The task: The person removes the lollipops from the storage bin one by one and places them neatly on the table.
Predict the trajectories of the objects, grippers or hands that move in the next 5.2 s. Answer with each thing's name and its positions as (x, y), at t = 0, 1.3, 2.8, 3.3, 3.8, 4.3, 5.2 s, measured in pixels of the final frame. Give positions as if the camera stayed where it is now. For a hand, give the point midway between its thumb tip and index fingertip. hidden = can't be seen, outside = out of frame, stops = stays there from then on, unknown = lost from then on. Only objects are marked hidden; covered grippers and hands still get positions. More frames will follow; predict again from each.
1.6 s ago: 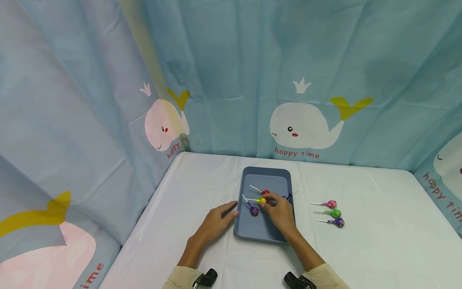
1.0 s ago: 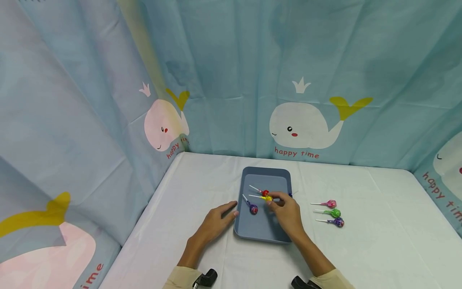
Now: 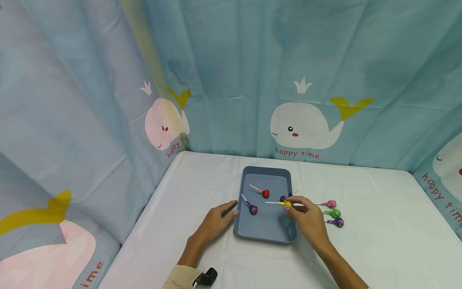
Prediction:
yellow lollipop: (285, 204) (321, 218) (341, 231) stops
right hand: (282, 205) (317, 218) (340, 232) (341, 232) (339, 227) (334, 220) (307, 212)

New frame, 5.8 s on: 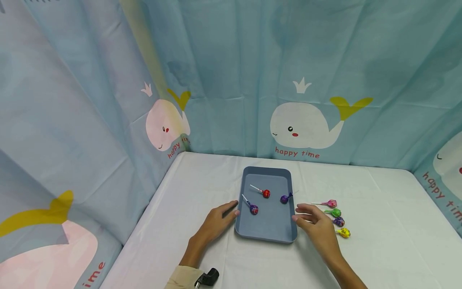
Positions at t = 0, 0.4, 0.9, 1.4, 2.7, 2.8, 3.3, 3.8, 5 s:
purple lollipop with pink label: (253, 208) (253, 208) (253, 208) (253, 208) (252, 207) (252, 206) (259, 203) (274, 203) (319, 201)
right hand: (291, 211) (277, 211) (266, 209) (258, 206) (249, 209) (249, 209) (255, 207) (268, 203) (317, 201)

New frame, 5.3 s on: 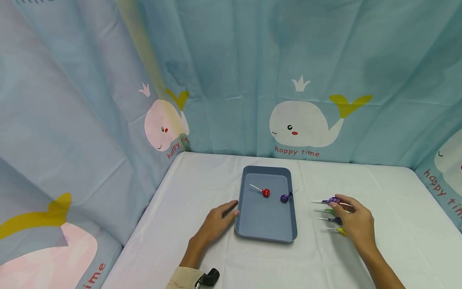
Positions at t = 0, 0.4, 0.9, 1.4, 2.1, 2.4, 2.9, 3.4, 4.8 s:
purple lollipop with pink label: (333, 201) (348, 203) (358, 206) stops
right hand: (331, 201) (348, 203) (359, 206) (364, 208) (363, 207) (364, 206) (365, 205) (350, 200) (304, 195)

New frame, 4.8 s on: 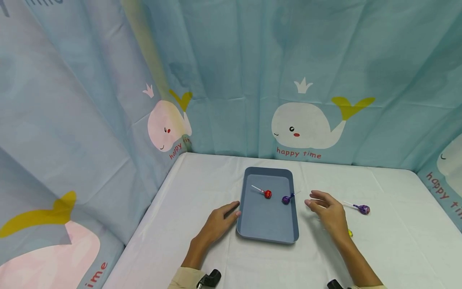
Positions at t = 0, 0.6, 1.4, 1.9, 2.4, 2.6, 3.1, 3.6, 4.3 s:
right hand: (306, 196) (295, 195) (291, 188) (287, 189) (275, 189) (271, 189) (266, 190) (263, 192) (261, 195)

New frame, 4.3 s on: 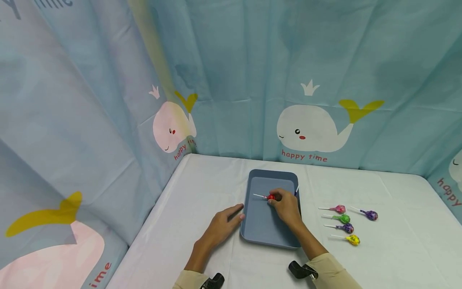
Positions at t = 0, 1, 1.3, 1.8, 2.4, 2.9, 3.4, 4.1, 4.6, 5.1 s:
red lollipop: (270, 197) (282, 196) (292, 198) (311, 203) (332, 209) (353, 216) (368, 222) (380, 227) stops
right hand: (265, 198) (278, 197) (289, 199) (309, 203) (331, 211) (353, 216) (370, 222) (382, 229) (382, 229) (380, 218)

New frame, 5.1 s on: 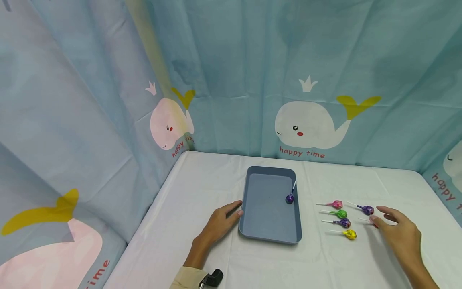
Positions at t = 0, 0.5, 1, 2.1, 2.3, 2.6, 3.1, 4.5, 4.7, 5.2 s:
dark purple lollipop: (290, 197) (290, 197) (290, 197) (290, 197) (290, 197) (290, 197) (290, 198) (293, 192) (294, 186) (299, 187)
right hand: (377, 213) (353, 204) (332, 198) (301, 189) (298, 188) (295, 185) (291, 183) (285, 186) (289, 182) (296, 183)

